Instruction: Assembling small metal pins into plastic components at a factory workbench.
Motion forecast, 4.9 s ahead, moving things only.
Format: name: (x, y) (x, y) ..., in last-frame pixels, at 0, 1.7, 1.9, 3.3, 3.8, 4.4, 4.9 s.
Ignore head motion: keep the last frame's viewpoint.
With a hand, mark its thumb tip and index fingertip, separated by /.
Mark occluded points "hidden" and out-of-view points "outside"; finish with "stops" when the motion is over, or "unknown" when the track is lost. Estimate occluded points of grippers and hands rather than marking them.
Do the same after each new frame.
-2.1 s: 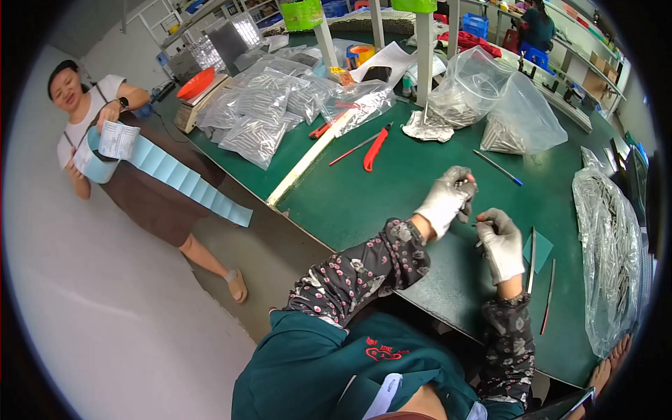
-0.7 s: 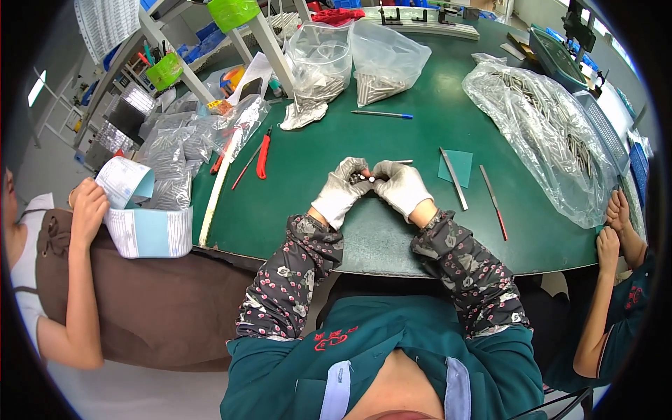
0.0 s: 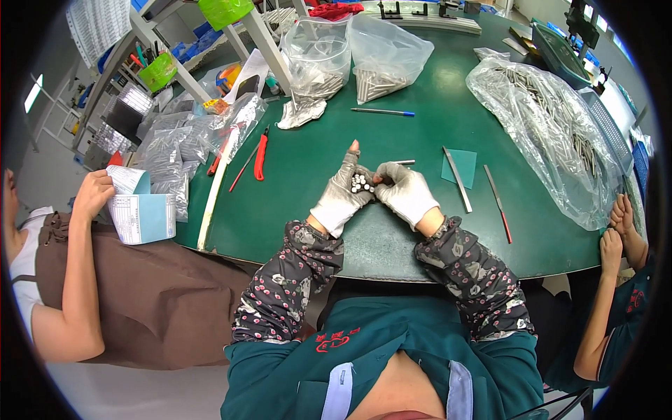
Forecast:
bundle of small metal pins: (361, 184) (373, 190) (377, 189) (366, 181) (368, 172) (372, 180) (368, 179)
left hand: (374, 195)/(356, 142) (384, 197)/(369, 148) (388, 201)/(375, 149) (376, 182)/(363, 148) (390, 179)/(359, 127) (390, 196)/(359, 135) (389, 197)/(378, 168)
right hand: (380, 186)/(377, 180) (380, 187)/(389, 188) (384, 187)/(391, 187) (376, 185)/(375, 176) (401, 167)/(389, 171) (382, 167)/(363, 164) (375, 171)/(361, 169)

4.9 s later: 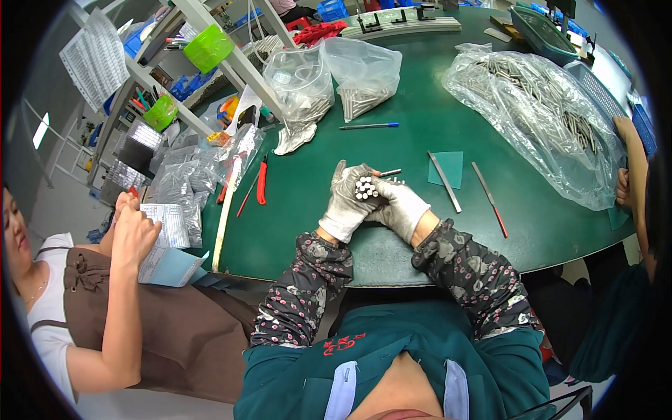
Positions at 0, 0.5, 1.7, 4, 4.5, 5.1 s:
bundle of small metal pins: (365, 188) (344, 184) (363, 189) (373, 204) (369, 204) (356, 184)
light blue label backing strip: hidden hidden hidden (471, 52) (439, 67) (425, 80)
left hand: (387, 202)/(374, 176) (361, 189)/(351, 176) (378, 190)/(375, 183) (386, 212)/(381, 198) (383, 214)/(379, 198) (371, 190)/(363, 178)
right hand: (371, 179)/(357, 179) (373, 187)/(375, 177) (383, 188)/(385, 182) outside (441, 59)/(431, 56) (379, 189)/(380, 176)

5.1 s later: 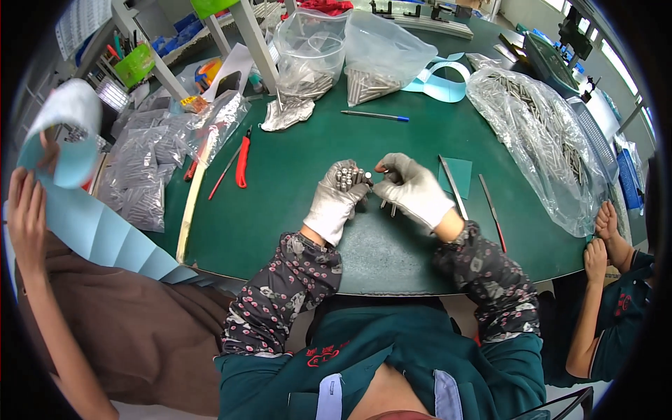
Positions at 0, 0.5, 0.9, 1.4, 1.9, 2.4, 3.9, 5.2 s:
bundle of small metal pins: (350, 177) (347, 184) (345, 183) (347, 183) (347, 184) (348, 183) (489, 241) (490, 242)
small metal pin: hidden hidden hidden hidden (366, 185) (418, 169) (478, 194) (480, 194)
left hand: (366, 186)/(359, 171) (363, 192)/(357, 175) (360, 193)/(356, 175) (363, 193)/(358, 176) (363, 193)/(357, 176) (377, 194)/(369, 170) (477, 239)/(480, 235) (478, 241)/(481, 237)
right hand: (378, 188)/(380, 173) (368, 190)/(368, 178) (371, 186)/(368, 183) (371, 187)/(371, 184) (372, 188)/(370, 186) (430, 163)/(430, 155) (478, 194)/(480, 188) (478, 192)/(482, 188)

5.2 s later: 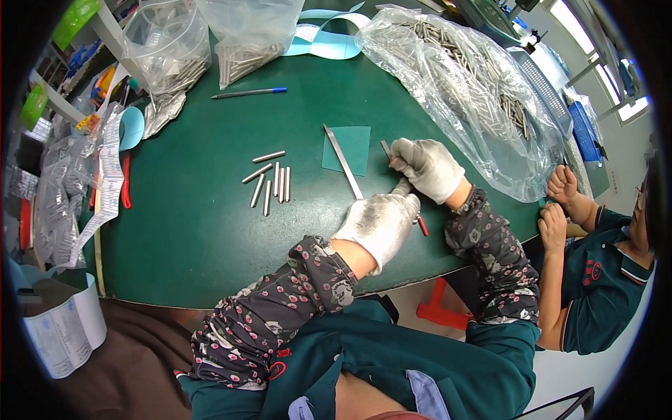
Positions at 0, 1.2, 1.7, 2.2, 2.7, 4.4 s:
bundle of small metal pins: (414, 218) (416, 217) (413, 215) (416, 216) (410, 203) (215, 177)
small metal pin: (393, 162) (393, 156) (389, 155) (391, 155) (397, 122) (223, 177)
left hand: (396, 219)/(401, 213) (399, 219)/(403, 214) (396, 217)/(399, 211) (396, 217)/(401, 210) (398, 206)/(405, 188) (229, 181)/(222, 163)
right hand: (390, 159)/(395, 153) (394, 157)/(398, 153) (392, 156)/(399, 154) (390, 159)/(397, 155) (407, 128)/(402, 122) (233, 180)/(227, 173)

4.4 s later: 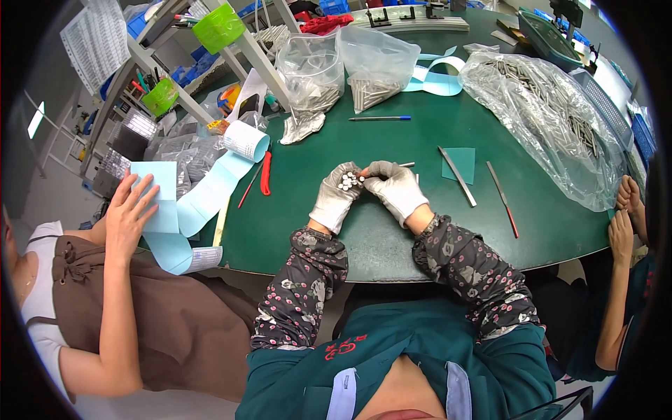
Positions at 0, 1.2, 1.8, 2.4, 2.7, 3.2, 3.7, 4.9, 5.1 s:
bundle of small metal pins: (349, 182) (347, 180) (348, 180) (388, 183) (501, 237) stops
small metal pin: hidden hidden (367, 164) (505, 143) (506, 160) (499, 177) (494, 178) stops
left hand: (361, 186)/(356, 171) (362, 183)/(361, 168) (366, 184)/(361, 173) (406, 196)/(406, 179) (486, 233)/(499, 221) stops
right hand: (369, 181)/(364, 176) (362, 185)/(360, 174) (375, 163)/(378, 158) (510, 140)/(501, 135) (504, 161)/(500, 160) (501, 170)/(500, 170) (494, 180)/(497, 178) stops

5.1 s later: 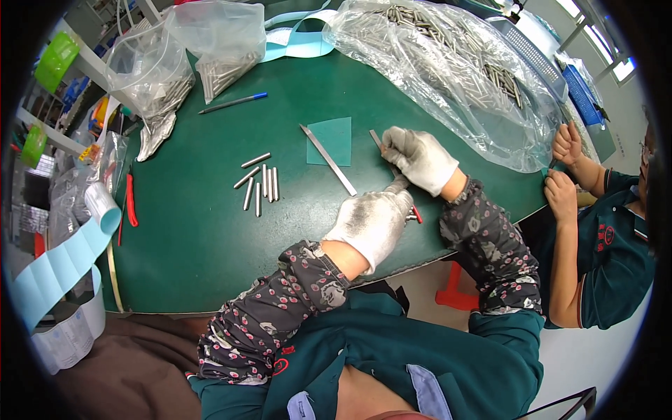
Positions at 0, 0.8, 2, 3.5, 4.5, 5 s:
bundle of small metal pins: (410, 215) (392, 194) (209, 191) (205, 189) (208, 190) (305, 194)
small metal pin: (384, 150) (400, 121) (215, 188) hidden hidden hidden
small metal pin: hidden hidden hidden (209, 187) (214, 165) (388, 102)
left hand: (391, 214)/(402, 198) (369, 205)/(386, 180) (226, 194)/(213, 175) (225, 195)/(212, 172) (228, 202)/(221, 175) (314, 207)/(315, 175)
right hand: (386, 151)/(389, 148) (394, 121)/(398, 115) (222, 190)/(218, 183) (220, 190)/(215, 179) (224, 157)/(228, 145) (381, 106)/(374, 101)

